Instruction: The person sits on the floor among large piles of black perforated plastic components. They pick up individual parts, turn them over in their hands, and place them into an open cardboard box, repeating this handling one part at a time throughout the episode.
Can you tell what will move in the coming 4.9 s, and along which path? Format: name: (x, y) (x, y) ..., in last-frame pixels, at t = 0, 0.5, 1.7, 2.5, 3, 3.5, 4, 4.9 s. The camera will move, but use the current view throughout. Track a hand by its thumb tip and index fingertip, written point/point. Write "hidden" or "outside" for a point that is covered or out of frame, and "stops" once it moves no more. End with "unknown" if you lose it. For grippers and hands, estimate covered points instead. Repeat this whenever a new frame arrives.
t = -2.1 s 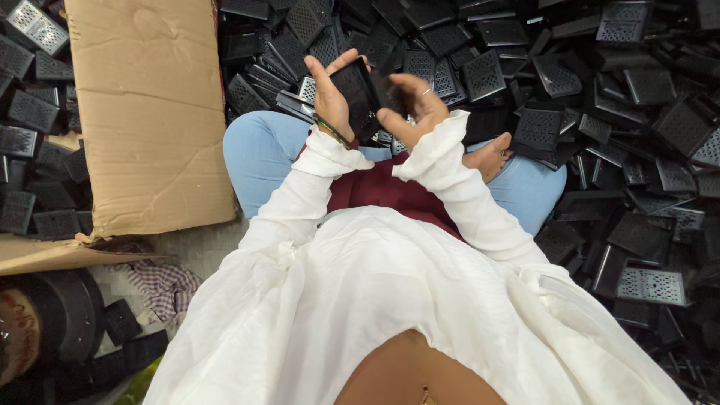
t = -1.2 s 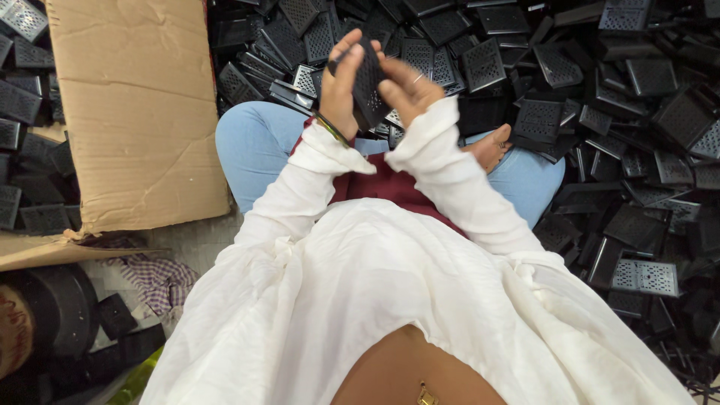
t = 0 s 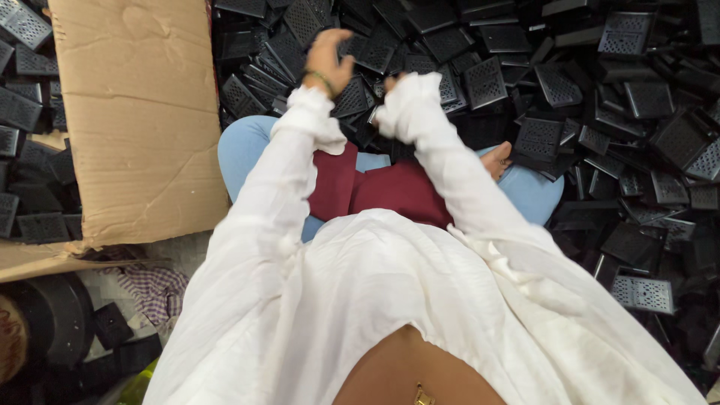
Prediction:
black perforated plastic part: hidden (384, 32) (368, 94) (378, 77) hidden hidden hidden hidden
black perforated plastic part: hidden hidden (381, 104) (378, 77) hidden hidden hidden hidden
left hand: (356, 52)/(354, 21) (401, 48)/(385, 1) (338, 77)/(369, 62) (383, 108)/(381, 95) (344, 72)/(338, 63) (377, 62)/(374, 52) (491, 23)/outside (472, 55)/(468, 7)
right hand: (386, 127)/(388, 104) (431, 111)/(436, 87) (368, 121)/(378, 88) (404, 101)/(404, 90) (437, 40)/(447, 21) (431, 96)/(444, 84) (431, 142)/(451, 120) (415, 172)/(423, 144)

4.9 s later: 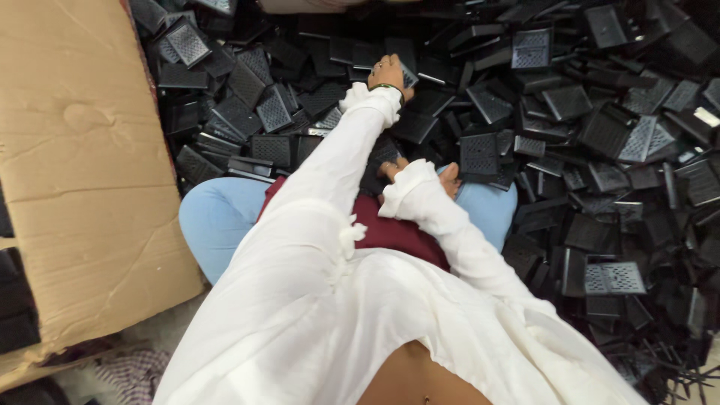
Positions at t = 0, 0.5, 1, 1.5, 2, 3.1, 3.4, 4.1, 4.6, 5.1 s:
black perforated plastic part: (403, 74) (312, 117) (313, 125) (322, 122) (326, 111) hidden hidden hidden hidden hidden
black perforated plastic part: (386, 155) (383, 129) (327, 124) (329, 125) (326, 111) hidden hidden hidden hidden hidden
black perforated plastic part: hidden hidden hidden hidden hidden hidden (348, 98) (293, 154) (328, 140) (318, 141)
black perforated plastic part: hidden hidden hidden hidden hidden hidden hidden (354, 114) (337, 123) (328, 142)
left hand: (413, 84)/(399, 44) (299, 98)/(292, 76) (270, 109)/(303, 86) (291, 107)/(310, 84) (308, 111)/(327, 100) (311, 133)/(308, 127) (306, 121)/(317, 112) (276, 123)/(273, 121) (329, 118)/(331, 123) (268, 114)/(314, 100)
right hand: (381, 202)/(383, 173) (376, 161)/(385, 131) (327, 153)/(330, 124) (323, 155)/(325, 124) (357, 128)/(350, 118) (385, 114)/(383, 102) (360, 113)/(361, 106) (358, 148)/(361, 134) (338, 149)/(353, 116) (328, 171)/(335, 140)

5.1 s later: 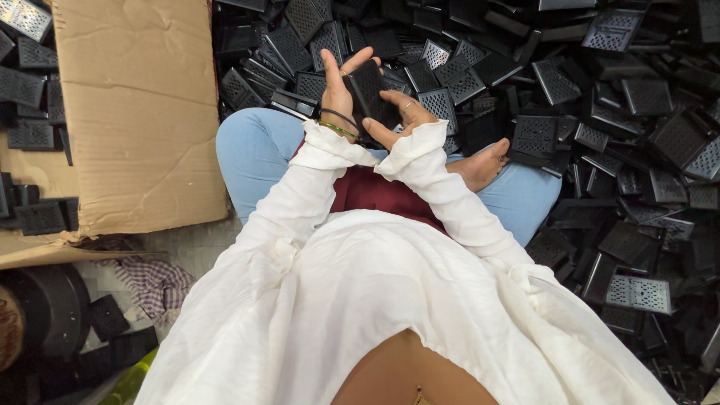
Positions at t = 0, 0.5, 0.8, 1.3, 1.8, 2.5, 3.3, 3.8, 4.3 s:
black perforated plastic part: (364, 92) (366, 90) (379, 74) hidden hidden hidden hidden hidden hidden
black perforated plastic part: (375, 94) (366, 90) (379, 74) hidden hidden hidden hidden hidden hidden
black perforated plastic part: hidden hidden hidden hidden (352, 94) (346, 93) (361, 87) (383, 72) hidden
black perforated plastic part: hidden hidden hidden hidden hidden (377, 93) (370, 100) (383, 72) hidden
left hand: (320, 52)/(368, 48) (341, 53)/(366, 40) (379, 99)/(377, 86) (316, 56)/(308, 46) (342, 63)/(354, 56) (307, 55)/(346, 46) (365, 71)/(364, 46) (383, 108)/(380, 97) (245, 54)/(228, 36)
right hand: (369, 125)/(382, 94) (393, 104)/(384, 90) (400, 88)/(399, 81) (382, 80)/(388, 48) (372, 73)/(369, 58) (367, 111)/(378, 80) (372, 106)/(377, 81) (404, 84)/(403, 77) unknown

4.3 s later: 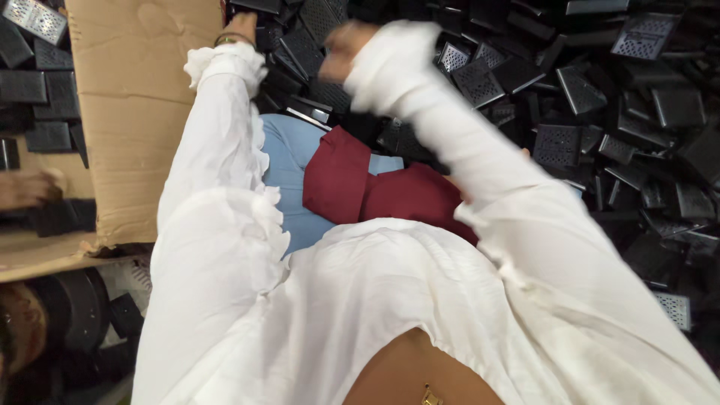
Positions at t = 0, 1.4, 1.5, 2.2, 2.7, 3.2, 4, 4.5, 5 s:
black perforated plastic part: hidden (390, 88) (379, 87) (375, 77) (392, 75) (389, 75) hidden hidden hidden
black perforated plastic part: hidden (405, 84) (392, 87) (402, 80) (405, 80) (389, 75) hidden hidden hidden
black perforated plastic part: hidden hidden hidden hidden hidden hidden hidden (314, 43) (371, 59)
black perforated plastic part: hidden hidden hidden hidden hidden hidden hidden (418, 98) (404, 47)
left hand: (257, 52)/(240, 34) (380, 63)/(392, 65) (363, 59)/(383, 58) (350, 52)/(383, 39) (360, 50)/(394, 36) (369, 42)/(383, 25) (307, 17)/(285, 6) (321, 44)/(305, 24) (379, 39)/(369, 36)

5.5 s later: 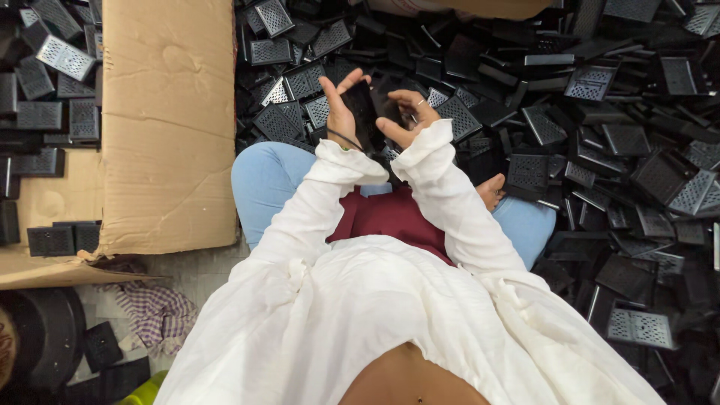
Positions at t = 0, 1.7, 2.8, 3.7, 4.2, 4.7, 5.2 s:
black perforated plastic part: hidden (290, 81) (352, 105) (375, 104) (372, 106) (402, 48) hidden
black perforated plastic part: hidden hidden (378, 112) (383, 109) (377, 112) (402, 48) hidden
left hand: (322, 82)/(361, 72) (304, 71)/(290, 57) (362, 123)/(350, 72) (347, 92)/(368, 75) (373, 94)/(373, 77) (331, 84)/(331, 81) (318, 133)/(303, 111)
right hand: (378, 129)/(387, 100) (382, 89)/(383, 70) (390, 116)/(391, 102) (377, 134)/(386, 103) (375, 131)/(386, 100) (402, 66)/(408, 48) (368, 179)/(373, 151)

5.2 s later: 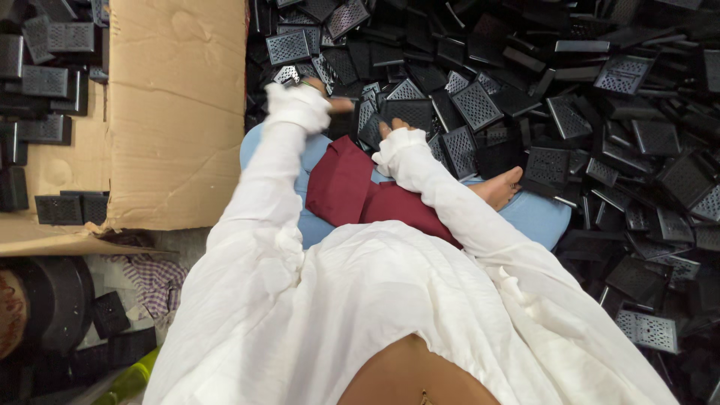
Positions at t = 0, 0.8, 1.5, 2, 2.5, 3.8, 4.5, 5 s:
black perforated plastic part: hidden (374, 104) (382, 88) (390, 92) hidden hidden hidden hidden
black perforated plastic part: (407, 115) (399, 96) (388, 101) (390, 92) hidden hidden hidden hidden
black perforated plastic part: hidden hidden hidden hidden hidden (334, 87) (335, 55) (384, 76)
black perforated plastic part: hidden hidden hidden hidden hidden (446, 115) (441, 103) (395, 109)
left hand: (329, 113)/(315, 88) (339, 63)/(384, 57) (392, 75)/(389, 45) (388, 119)/(388, 108) (315, 72)/(290, 60) (342, 107)/(334, 90) (326, 56)/(324, 47) (375, 69)/(387, 53)
right hand: (378, 163)/(385, 135) (386, 121)/(406, 89) (395, 115)/(399, 89) (411, 110)/(410, 103) (398, 26)/(405, 5) (433, 139)/(453, 98) (428, 128)/(446, 91) (387, 124)/(397, 97)

